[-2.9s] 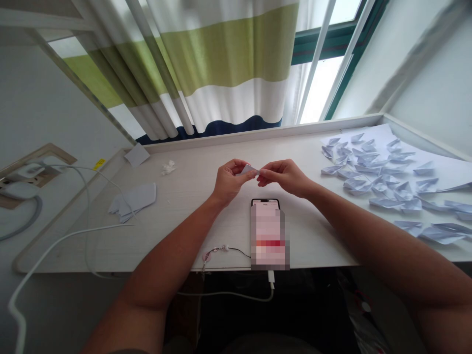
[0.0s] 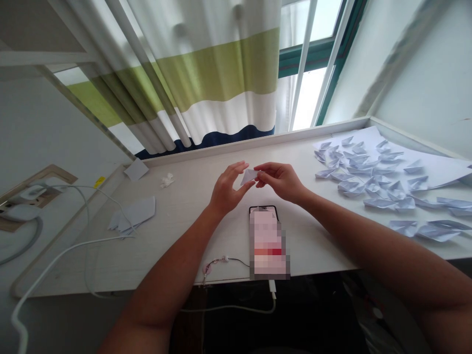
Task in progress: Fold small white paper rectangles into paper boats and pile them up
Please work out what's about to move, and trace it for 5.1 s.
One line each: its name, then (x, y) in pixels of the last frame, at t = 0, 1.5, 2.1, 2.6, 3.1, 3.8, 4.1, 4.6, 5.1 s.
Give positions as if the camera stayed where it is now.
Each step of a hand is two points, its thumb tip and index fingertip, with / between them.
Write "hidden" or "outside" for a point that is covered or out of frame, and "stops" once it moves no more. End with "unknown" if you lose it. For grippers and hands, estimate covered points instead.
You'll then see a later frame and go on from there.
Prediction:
left hand: (253, 183)/(251, 168) (259, 183)/(256, 177) (259, 182)/(253, 176) (258, 183)/(253, 179) (251, 180)/(251, 178) (248, 175)/(247, 175) (243, 172)/(247, 175) (257, 181)/(243, 166) (258, 178)/(254, 181)
right hand: (254, 174)/(253, 171) (252, 179)/(248, 177) (252, 184)/(249, 179) (250, 179)/(249, 179) (250, 181)/(247, 178) (250, 181)/(244, 178) (249, 178)/(246, 181) (247, 176)/(249, 179) (251, 172)/(254, 179)

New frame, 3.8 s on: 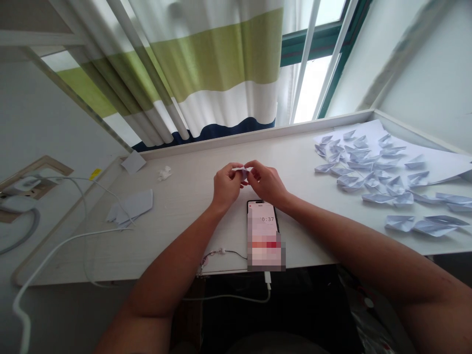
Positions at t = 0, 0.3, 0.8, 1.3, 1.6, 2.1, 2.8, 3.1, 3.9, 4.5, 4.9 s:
small folded white paper boat: (243, 173) (242, 175) (245, 172) (253, 176) (253, 176) (249, 171) (244, 171) (246, 170) (249, 171) (247, 173) (250, 176)
left hand: (246, 169)/(245, 168) (241, 165)/(245, 168) (255, 175)/(241, 159) (256, 172)/(251, 175) (254, 170)/(252, 175) (254, 170)/(252, 175) (249, 169)/(245, 170) (252, 173)/(247, 164) (250, 168)/(245, 171) (250, 170)/(244, 168) (252, 170)/(247, 173)
right hand: (248, 174)/(242, 171) (247, 172)/(244, 175) (245, 169)/(247, 172) (248, 165)/(252, 173) (248, 167)/(250, 172) (247, 168)/(252, 178) (245, 179)/(242, 176) (247, 171)/(249, 175) (249, 170)/(251, 172) (247, 175)/(247, 173) (248, 172)/(250, 177)

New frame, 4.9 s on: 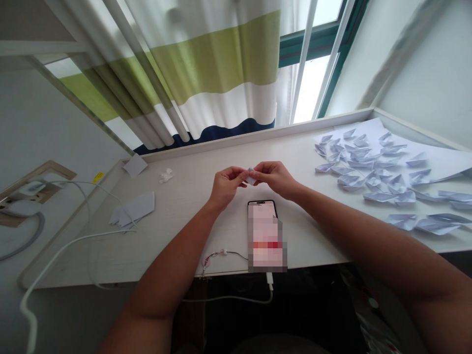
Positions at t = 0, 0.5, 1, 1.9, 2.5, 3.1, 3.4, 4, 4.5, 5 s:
left hand: (253, 171)/(248, 174) (250, 170)/(246, 171) (253, 174)/(248, 173) (255, 177)/(249, 171) (250, 169)/(248, 176) (252, 174)/(251, 177) (250, 172)/(251, 177) (244, 165)/(250, 175) (253, 179)/(253, 180) (253, 180)/(254, 184)
right hand: (248, 173)/(251, 177) (255, 164)/(251, 170) (251, 172)/(251, 173) (251, 173)/(252, 175) (247, 176)/(252, 178) (248, 177)/(253, 179) (249, 177)/(253, 179) (250, 176)/(253, 178) (251, 178)/(253, 180) (253, 179)/(254, 181)

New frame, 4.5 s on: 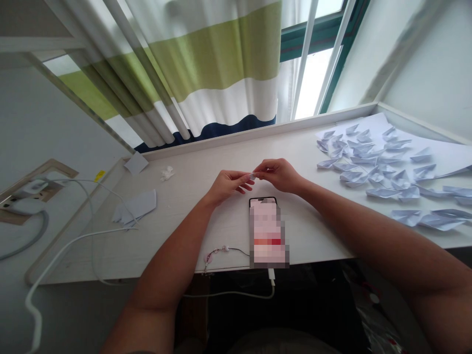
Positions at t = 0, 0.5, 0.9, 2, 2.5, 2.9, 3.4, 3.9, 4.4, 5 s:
small folded white paper boat: (251, 177) (252, 179) (252, 181) (253, 177) (252, 174) (248, 171) (247, 167) (251, 173) (251, 167) (248, 166)
left hand: (254, 176)/(254, 177) (254, 177)/(255, 181) (254, 180)/(252, 187) (257, 179)/(257, 178) (254, 175)/(255, 171) (250, 167)/(252, 166) (251, 165)/(246, 164) (257, 172)/(252, 175) (250, 165)/(247, 165) (249, 167)/(242, 164)
right hand: (253, 174)/(254, 177) (255, 175)/(255, 178) (254, 178)/(254, 181) (249, 177)/(253, 177) (249, 175)/(249, 172) (252, 172)/(244, 168) (251, 168)/(248, 165) (248, 172)/(252, 175) (256, 159)/(258, 163) (253, 166)/(255, 164)

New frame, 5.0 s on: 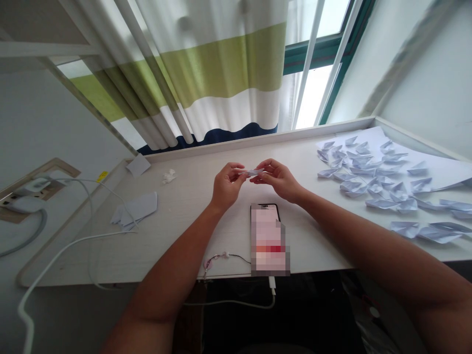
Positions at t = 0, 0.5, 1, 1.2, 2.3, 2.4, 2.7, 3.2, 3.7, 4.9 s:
small folded white paper boat: (251, 173) (254, 175) (253, 177) (253, 176) (254, 181) (255, 182) (255, 181) (255, 179) (254, 174) (259, 180)
left hand: (252, 174)/(245, 171) (255, 175)/(250, 169) (259, 178)/(255, 181) (258, 179)/(256, 181) (255, 180)/(254, 183) (253, 179)/(253, 182) (253, 181)/(256, 182) (253, 179)/(255, 180) (252, 175)/(254, 174) (265, 183)/(256, 181)
right hand: (257, 173)/(258, 171) (256, 175)/(256, 174) (255, 175)/(253, 179) (256, 175)/(254, 179) (254, 176)/(252, 179) (254, 175)/(251, 178) (256, 172)/(254, 179) (259, 169)/(253, 175) (259, 172)/(253, 172) (257, 171)/(261, 177)

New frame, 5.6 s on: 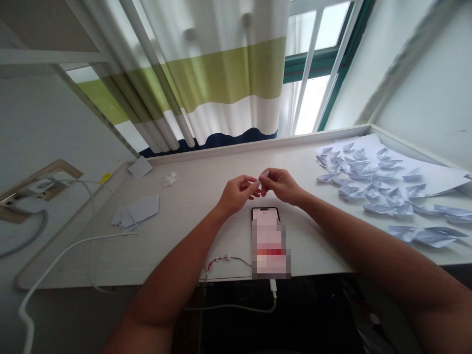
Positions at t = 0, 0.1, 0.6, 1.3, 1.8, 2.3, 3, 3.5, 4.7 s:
small folded white paper boat: (260, 183) (260, 181) (259, 180) (274, 176) (314, 171) (329, 167) (322, 160) hidden hidden
flat white paper rectangle: (143, 208) (143, 208) (143, 208) (143, 208) (143, 208) (143, 208) (143, 208) (143, 208) (174, 170)
left hand: (264, 183)/(258, 185) (263, 181)/(261, 186) (262, 182)/(262, 184) (276, 175)/(278, 179) (319, 171)/(317, 166) (324, 175)/(325, 172) (312, 166)/(312, 166) (184, 196)/(187, 193) (172, 177)/(178, 182)
right hand: (257, 177)/(261, 183) (257, 177)/(260, 183) (256, 181)/(254, 181) (275, 178)/(268, 166) (314, 174)/(312, 163) (325, 177)/(325, 164) (326, 168)/(320, 162) (206, 190)/(200, 195) (186, 166)/(184, 171)

